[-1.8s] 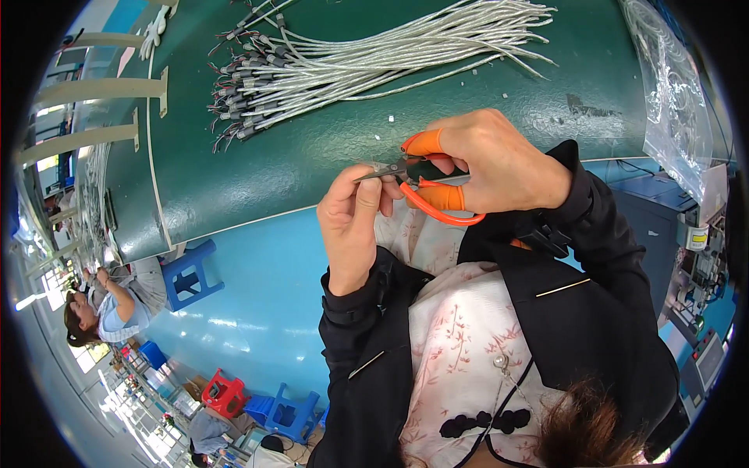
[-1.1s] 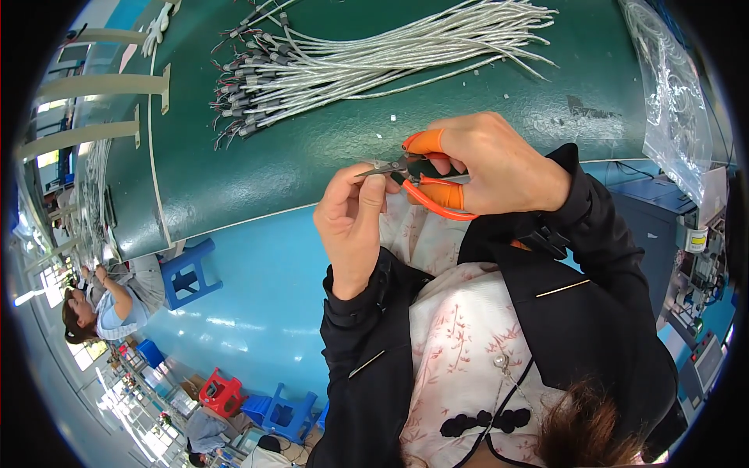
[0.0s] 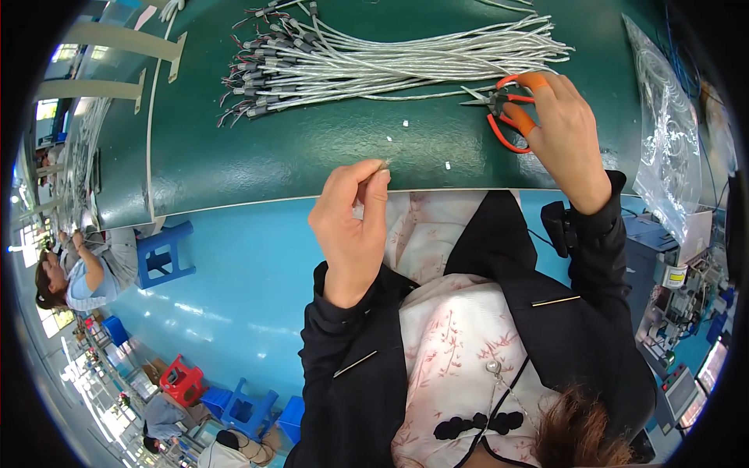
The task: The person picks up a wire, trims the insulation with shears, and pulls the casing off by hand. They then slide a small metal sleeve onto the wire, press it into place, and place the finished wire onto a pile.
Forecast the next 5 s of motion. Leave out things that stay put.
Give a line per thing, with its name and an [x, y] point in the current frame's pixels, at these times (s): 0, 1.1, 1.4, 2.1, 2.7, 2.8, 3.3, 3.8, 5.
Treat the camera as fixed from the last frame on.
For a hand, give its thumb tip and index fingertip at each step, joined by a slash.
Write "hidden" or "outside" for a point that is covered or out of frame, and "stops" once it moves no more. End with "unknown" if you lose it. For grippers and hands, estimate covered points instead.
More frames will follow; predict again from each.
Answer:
silver braided wire: [385, 165] [340, 194] [352, 185] [362, 171] [362, 188] [363, 188] [361, 188] [364, 190] [346, 199]
left hand: [383, 175]/[380, 163] [329, 208]/[333, 202] [350, 196]/[354, 188] [354, 177]/[356, 160] [347, 186]/[347, 177] [350, 187]/[347, 179] [345, 191]/[342, 182] [348, 195]/[347, 181] [331, 198]/[327, 189]
right hand: [515, 103]/[519, 78] [483, 204]/[489, 196] [428, 123]/[433, 105] [383, 180]/[372, 185] [378, 199]/[373, 204] [377, 201]/[371, 206] [372, 205]/[377, 201] [373, 206]/[380, 199] [364, 212]/[370, 197]

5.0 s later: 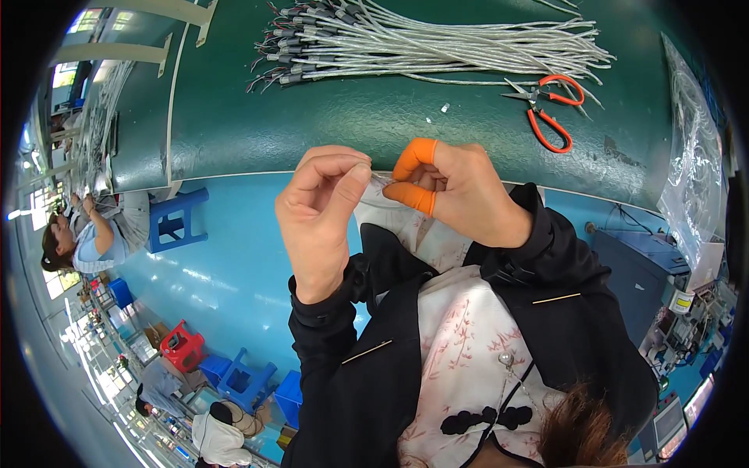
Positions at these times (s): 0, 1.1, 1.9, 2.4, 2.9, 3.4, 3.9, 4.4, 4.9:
silver braided wire: [380, 178] [367, 187] [366, 194] [359, 196] [368, 186] [372, 185] [371, 172] stops
left hand: [365, 175]/[362, 165] [349, 187]/[346, 180] [351, 198]/[348, 187] [341, 199]/[336, 189] [343, 189]/[343, 177] [360, 190]/[359, 178] [354, 176]/[356, 169] [366, 168]/[365, 159] [362, 173]/[361, 161]
right hand: [397, 194]/[404, 179] [381, 206]/[394, 192] [375, 207]/[387, 187] [373, 212]/[380, 194] [378, 203]/[384, 194] [384, 200]/[387, 195] [381, 186]/[378, 184] [386, 170]/[381, 175] unknown

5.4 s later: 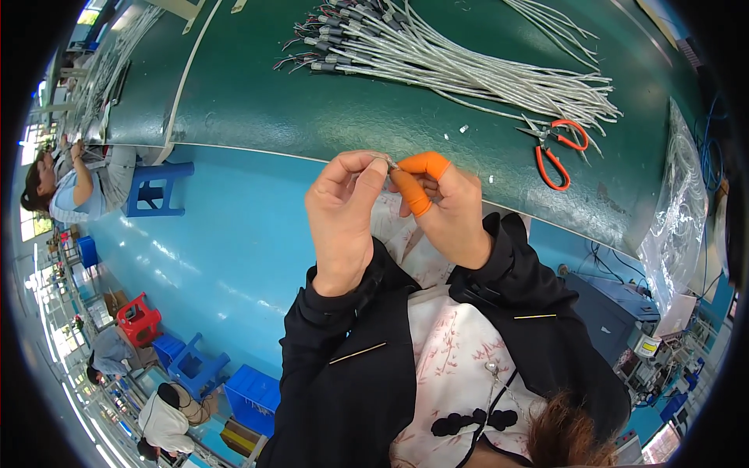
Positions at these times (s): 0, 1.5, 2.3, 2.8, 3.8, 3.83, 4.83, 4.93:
silver braided wire: [392, 165] [393, 164] [406, 164] [413, 159] [433, 157] [433, 153] [415, 134] [413, 136]
left hand: [381, 166]/[382, 159] [383, 166]/[381, 164] [400, 171]/[394, 163] [407, 166]/[404, 161] [423, 166]/[425, 162] [425, 167]/[427, 164] [409, 144]/[420, 129] [407, 143]/[418, 128]
right hand: [400, 175]/[396, 171] [397, 186]/[400, 175] [422, 161]/[423, 150] [426, 154]/[418, 147] [446, 131]/[430, 137] [452, 129]/[435, 134] [552, 182]/[561, 157] [554, 182]/[563, 159]

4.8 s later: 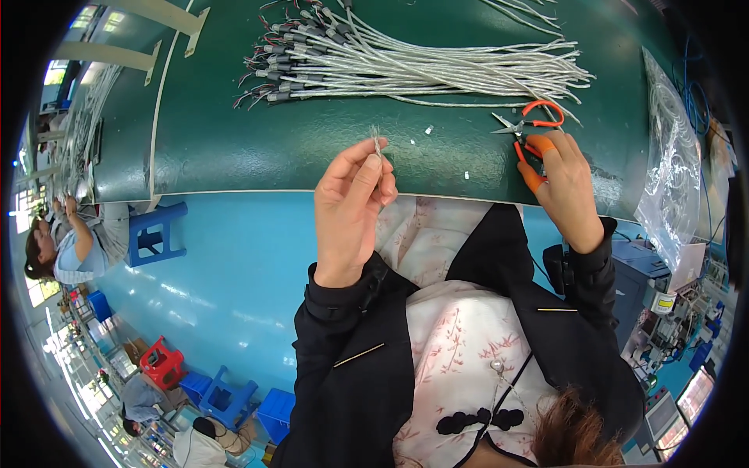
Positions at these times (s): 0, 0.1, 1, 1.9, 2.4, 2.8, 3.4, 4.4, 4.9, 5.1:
orange-handled shears: [529, 129] [529, 133] [452, 181] [447, 185] [445, 182] [445, 178] [431, 176] [429, 179] [421, 182] [429, 172]
silver braided wire: [378, 150] [376, 152] [409, 154] hidden hidden [387, 156] [382, 154] [385, 148] [372, 143] [385, 176]
left hand: [373, 161]/[382, 143] [371, 161]/[380, 142] [405, 160]/[418, 153] unknown
right hand: [532, 164]/[536, 138] [534, 164]/[538, 139] [462, 186]/[448, 175] [445, 190]/[460, 164] [444, 189]/[456, 162] [443, 188]/[456, 163] [432, 182]/[445, 161] [430, 182]/[434, 166] [419, 190]/[429, 171] [424, 186]/[426, 173]

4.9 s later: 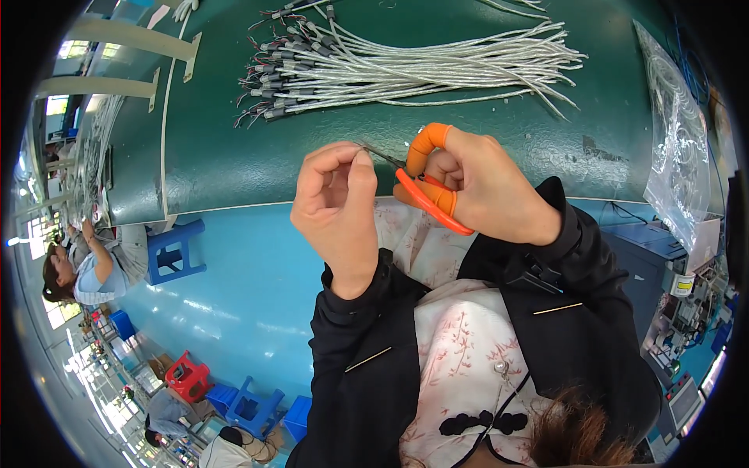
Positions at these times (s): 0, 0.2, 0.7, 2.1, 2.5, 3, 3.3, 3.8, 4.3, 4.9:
orange-handled shears: [412, 184] [418, 174] [470, 90] stops
silver braided wire: [362, 150] [377, 181] [393, 180] [380, 169] [377, 164] [384, 156] [385, 153] [375, 165] [395, 184] [380, 163]
left hand: [363, 159]/[354, 152] [356, 161]/[351, 151] [356, 154]/[358, 141] [358, 163]/[367, 161] [366, 172]/[364, 147] [373, 177]/[377, 172] [358, 175]/[341, 150] [374, 178]/[368, 163] [367, 187]/[362, 178] [379, 177]/[371, 164]
right hand: [413, 191]/[422, 171] [416, 188]/[419, 174] [469, 93]/[475, 72] [395, 174]/[385, 163] [392, 177]/[385, 165] [394, 164]/[387, 159] [395, 164]/[388, 153] [391, 179]/[385, 162] [405, 147]/[393, 139] [393, 174]/[388, 160]

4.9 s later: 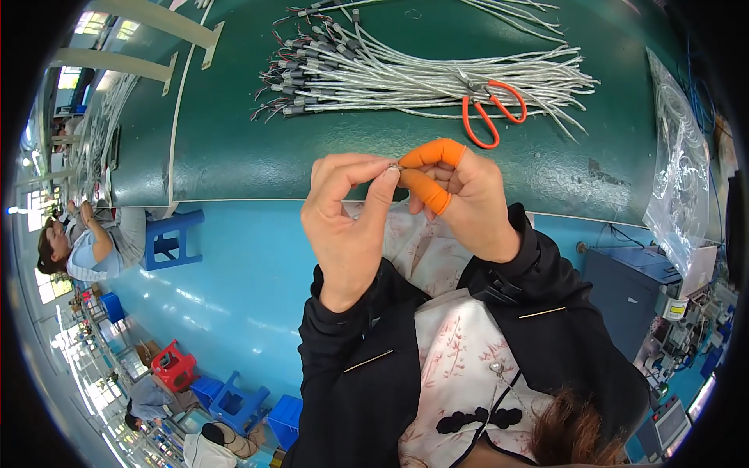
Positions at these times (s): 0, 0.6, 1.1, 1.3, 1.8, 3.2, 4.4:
silver braided wire: [398, 167] [406, 213] [393, 170] [390, 175] [369, 184] [343, 247] [378, 235]
left hand: [396, 181]/[390, 167] [388, 180]/[391, 170] [394, 186]/[385, 170] [389, 185]/[382, 175] [358, 191]/[351, 173] [326, 277]/[323, 243] [368, 242]/[364, 236]
right hand: [410, 179]/[405, 165] [413, 178]/[408, 172] [406, 185]/[401, 172] [403, 190]/[398, 174] [390, 192]/[385, 176] [362, 245]/[357, 239] [385, 255]/[384, 237]

